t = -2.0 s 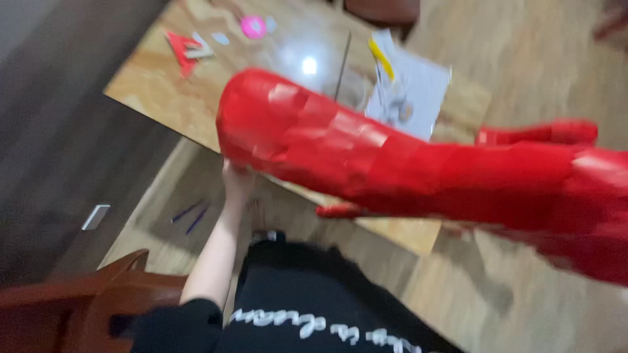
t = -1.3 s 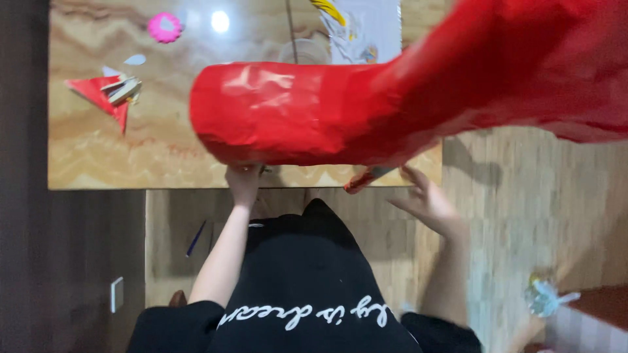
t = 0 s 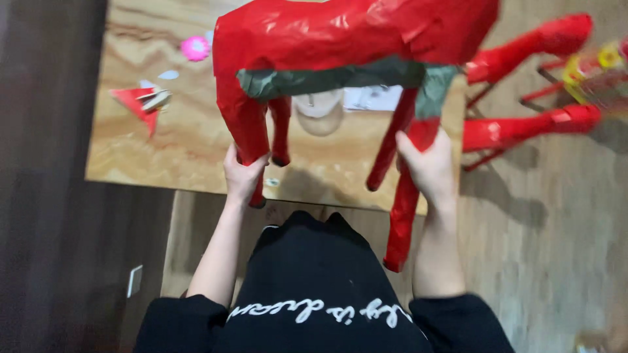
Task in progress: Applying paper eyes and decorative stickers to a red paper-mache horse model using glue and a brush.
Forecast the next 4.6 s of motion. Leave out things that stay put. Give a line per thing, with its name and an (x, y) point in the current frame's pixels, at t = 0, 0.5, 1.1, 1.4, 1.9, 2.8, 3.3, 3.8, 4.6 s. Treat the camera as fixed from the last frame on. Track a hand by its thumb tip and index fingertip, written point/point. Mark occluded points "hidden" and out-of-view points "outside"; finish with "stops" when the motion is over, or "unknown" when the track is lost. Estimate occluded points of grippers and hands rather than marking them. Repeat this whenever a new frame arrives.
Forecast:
red paper-mache horse: (339, 47) (45, 158) (70, 97) (99, 125) (88, 194) stops
bundle of white paper strips: (345, 55) (345, 55) (345, 55) (345, 55) (345, 55) (353, 49) (381, 68) (394, 62) (207, 77)
yellow strip with white serrated sheet: (333, 20) (333, 20) (333, 20) (333, 20) (333, 20) (333, 20) (354, 30) (372, 38) (191, 102)
left hand: (266, 156)/(253, 144) (169, 176)/(161, 172) (145, 127)/(133, 130) (176, 139)/(155, 144) (232, 243)/(227, 241) (337, 76)/(341, 71) unknown
right hand: (398, 138)/(403, 140) (296, 100)/(297, 72) (358, 285)/(356, 287) (347, 266)/(344, 266) (365, 148)/(371, 142) (359, 95)/(378, 76) (368, 109)/(380, 104) (388, 100)/(391, 93) (230, 100)/(230, 92)

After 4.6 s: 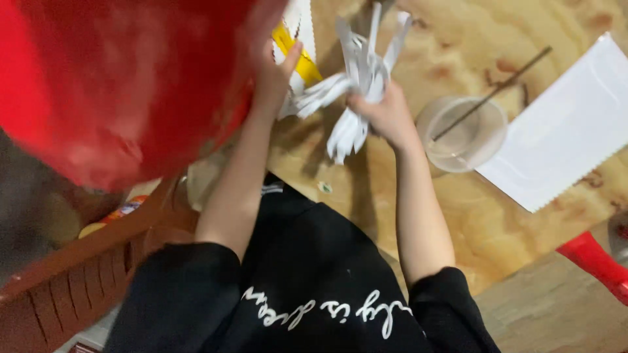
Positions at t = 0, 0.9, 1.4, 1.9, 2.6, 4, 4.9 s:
bundle of white paper strips: (358, 88) (315, 41) stops
yellow strip with white serrated sheet: (297, 57) (268, 34) stops
clear plastic glue cup: (463, 133) (463, 133) (463, 133) (463, 133) (437, 66) (414, 72) (414, 72)
thin dark glue brush: (491, 95) (491, 95) (491, 95) (491, 95) (462, 35) (433, 61) (433, 61)
clear plastic sleeve: (559, 123) (559, 123) (559, 123) (559, 123) (526, 160) (429, 325) (362, 311)
stack of yellow and red decorative sheets: (559, 123) (559, 123) (559, 123) (559, 123) (526, 160) (429, 325) (362, 311)
right hand: (352, 101)/(356, 84) (359, 66)/(358, 57) (368, 98)/(367, 92) (410, 191)/(406, 187) (500, 163)/(524, 167) (434, 303)/(471, 295) (358, 258)/(366, 258)

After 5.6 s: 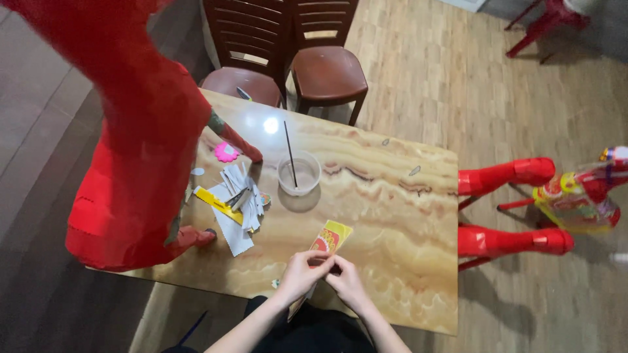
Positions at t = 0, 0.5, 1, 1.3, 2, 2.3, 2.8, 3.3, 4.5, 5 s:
clear plastic sleeve: (319, 260) (330, 266) (352, 248) (352, 240) (338, 240) (356, 247) (340, 268) (334, 269) (283, 267) (275, 264)
stack of yellow and red decorative sheets: (324, 250) (333, 266) (355, 247) (353, 239) (339, 238) (356, 245) (346, 267) (342, 268) (361, 248) (360, 242)
pink and green ornate paper cutouts: hidden hidden hidden hidden hidden hidden (318, 259) (315, 266) (334, 257) (336, 250)
left hand: (332, 263)/(331, 256) (319, 246)/(321, 246) (337, 225)/(340, 225) (328, 221)/(331, 220) (343, 234)/(346, 229) (342, 244)/(342, 235) (292, 264)/(291, 264) (290, 265)/(288, 268) (235, 282)/(232, 283) (249, 275)/(244, 281)
right hand: (325, 272)/(321, 262) (331, 260)/(341, 251) (365, 245)/(366, 242) (374, 242)/(368, 237) (352, 242)/(356, 238) (368, 250)/(365, 253) (375, 277)/(373, 274) (370, 275)/(367, 272) (386, 237)/(386, 234) (388, 233)/(386, 234)

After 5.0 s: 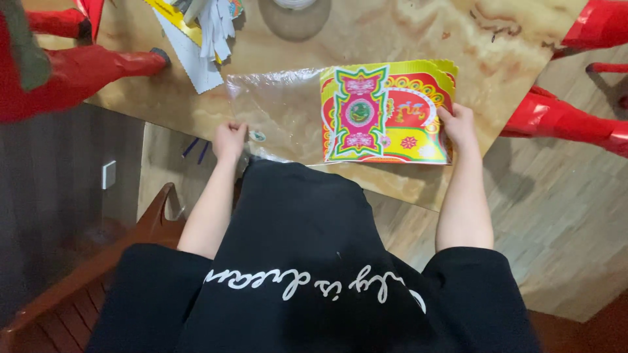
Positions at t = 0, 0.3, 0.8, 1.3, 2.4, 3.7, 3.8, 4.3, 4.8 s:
clear plastic sleeve: (280, 116) (295, 113) (291, 125) (305, 106) stops
stack of yellow and red decorative sheets: (394, 113) (433, 129) (477, 142) (475, 149) (354, 88) (321, 110) (324, 112) (335, 114) (320, 113)
pink and green ornate paper cutouts: (359, 113) (399, 121) (440, 132) (404, 148) (362, 143) (370, 133) (375, 136) (361, 148) (345, 145)
left hand: (247, 125)/(241, 130) (251, 120)/(244, 123) (251, 111)/(228, 97) (323, 135)/(331, 104) (335, 128)/(338, 126) (278, 117)/(270, 100) (281, 117)/(266, 95) (289, 123)/(273, 94) (325, 146)/(319, 129)
right hand: (437, 107)/(434, 107) (476, 131)/(472, 129) (525, 146)/(522, 141) (537, 131)/(534, 123) (361, 167)/(352, 173) (373, 126)/(381, 116) (380, 128)/(389, 124) (376, 145)/(385, 141) (355, 137)/(355, 131)

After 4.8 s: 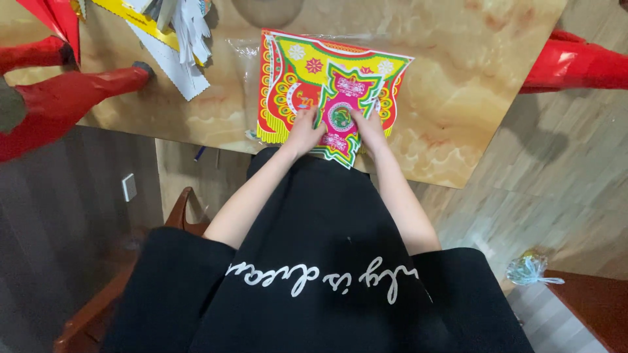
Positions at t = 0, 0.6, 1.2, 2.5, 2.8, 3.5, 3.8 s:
small metal stapler: (164, 12) (164, 12) (164, 12) (206, 47) (336, 127) (365, 115) (365, 115)
pink and green ornate paper cutouts: (341, 117) (348, 115) (367, 119) (371, 113) (361, 113) (364, 118) (364, 118)
left hand: (323, 123)/(315, 106) (263, 104)/(256, 83) (256, 103)/(249, 82) (216, 61)/(195, 41) (328, 129)/(332, 112) (279, 115)/(272, 116) (244, 167)/(232, 173)
right hand: (354, 109)/(353, 103) (361, 112)/(365, 104) (387, 116)/(390, 109) (394, 110)/(408, 119) (392, 105)/(401, 114) (428, 141)/(422, 142) (433, 145)/(424, 150)

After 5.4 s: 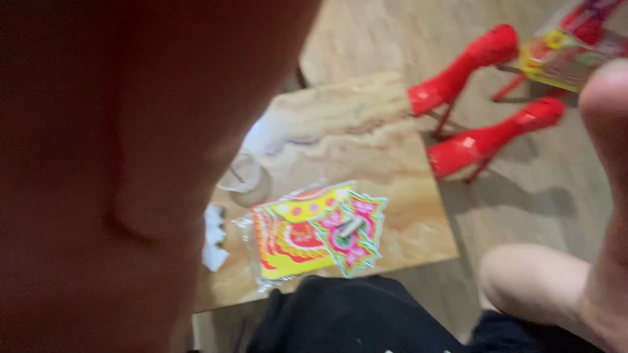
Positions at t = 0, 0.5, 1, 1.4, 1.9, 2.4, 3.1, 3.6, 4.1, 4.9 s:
red paper-mache horse: (111, 276) (111, 276) (111, 276) (111, 276) (90, 230) (56, 243) stops

